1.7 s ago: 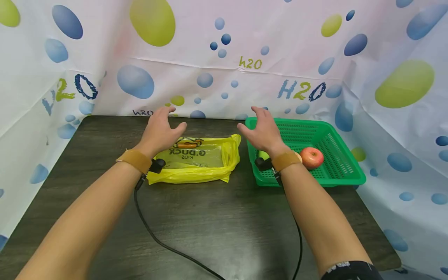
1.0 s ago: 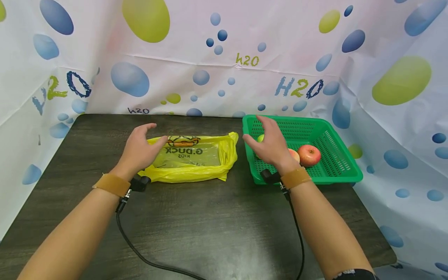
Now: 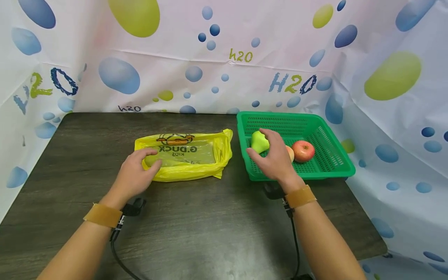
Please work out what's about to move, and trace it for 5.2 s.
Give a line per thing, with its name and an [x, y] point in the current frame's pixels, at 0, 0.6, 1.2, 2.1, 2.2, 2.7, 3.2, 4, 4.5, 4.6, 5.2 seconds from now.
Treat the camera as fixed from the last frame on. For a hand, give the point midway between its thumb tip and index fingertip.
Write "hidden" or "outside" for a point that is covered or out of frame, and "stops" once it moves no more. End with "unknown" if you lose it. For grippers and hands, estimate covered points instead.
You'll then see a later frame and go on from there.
left hand: [158, 156] [162, 164] [167, 169] [165, 177] [164, 179] [162, 177] [167, 180] [166, 179] [162, 177] [162, 178] [156, 174]
right hand: [255, 139] [263, 151] [266, 164] [260, 175] [260, 176] [255, 176] [255, 177] [268, 155] [278, 138] [281, 136] [281, 134]

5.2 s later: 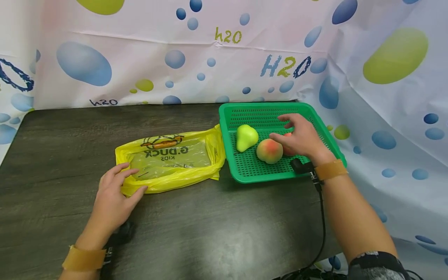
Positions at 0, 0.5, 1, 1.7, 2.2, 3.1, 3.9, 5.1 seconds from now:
green pear: [246, 138] [246, 138] [246, 138] [244, 136] [243, 137] [244, 133] [255, 116] [186, 131]
right hand: [275, 127] [259, 124] [247, 126] [242, 133] [239, 135] [240, 132] [250, 114] [180, 129]

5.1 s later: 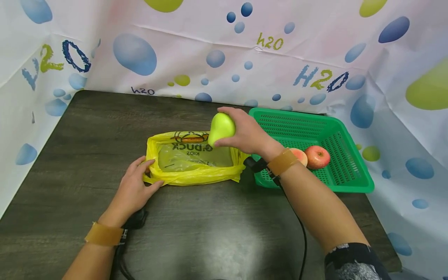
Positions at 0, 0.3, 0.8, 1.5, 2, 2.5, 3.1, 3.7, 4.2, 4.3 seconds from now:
green pear: [222, 128] [210, 133] [193, 144] [180, 154] stops
right hand: [216, 126] [203, 132] [187, 141] [174, 150] [175, 152] [179, 147] [195, 136] [212, 134] [235, 129] [241, 128]

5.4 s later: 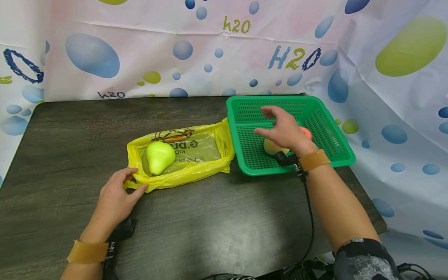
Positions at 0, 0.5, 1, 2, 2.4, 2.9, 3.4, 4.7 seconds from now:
yellow-pink peach: [276, 145] [276, 145] [276, 145] [275, 145] [275, 145] [274, 144] [273, 142] [263, 135]
right hand: [258, 120] [262, 123] [266, 128] [268, 138] [267, 141] [268, 142] [267, 140] [259, 132]

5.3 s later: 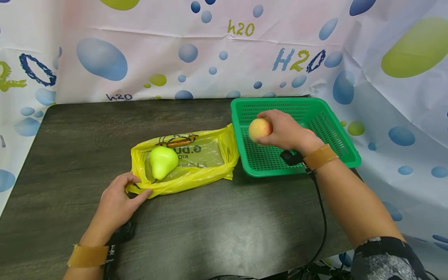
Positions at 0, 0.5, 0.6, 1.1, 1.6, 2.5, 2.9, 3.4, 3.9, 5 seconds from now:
yellow-pink peach: [260, 130] [245, 130] [241, 131] [225, 135] [214, 142] [194, 162] [190, 167] [185, 169] [179, 173] [178, 174]
right hand: [257, 129] [243, 129] [238, 130] [220, 134] [208, 140] [189, 161] [185, 167] [180, 169] [174, 172] [173, 172]

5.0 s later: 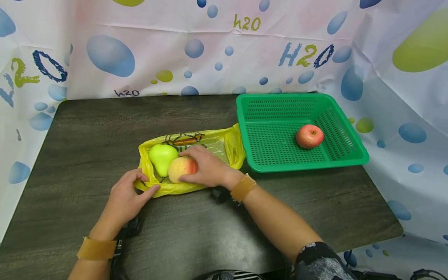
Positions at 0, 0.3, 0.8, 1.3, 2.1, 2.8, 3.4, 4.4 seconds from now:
right hand: [178, 167] [182, 164] [196, 151] [213, 138] [252, 115] [277, 107] [291, 107] [302, 114]

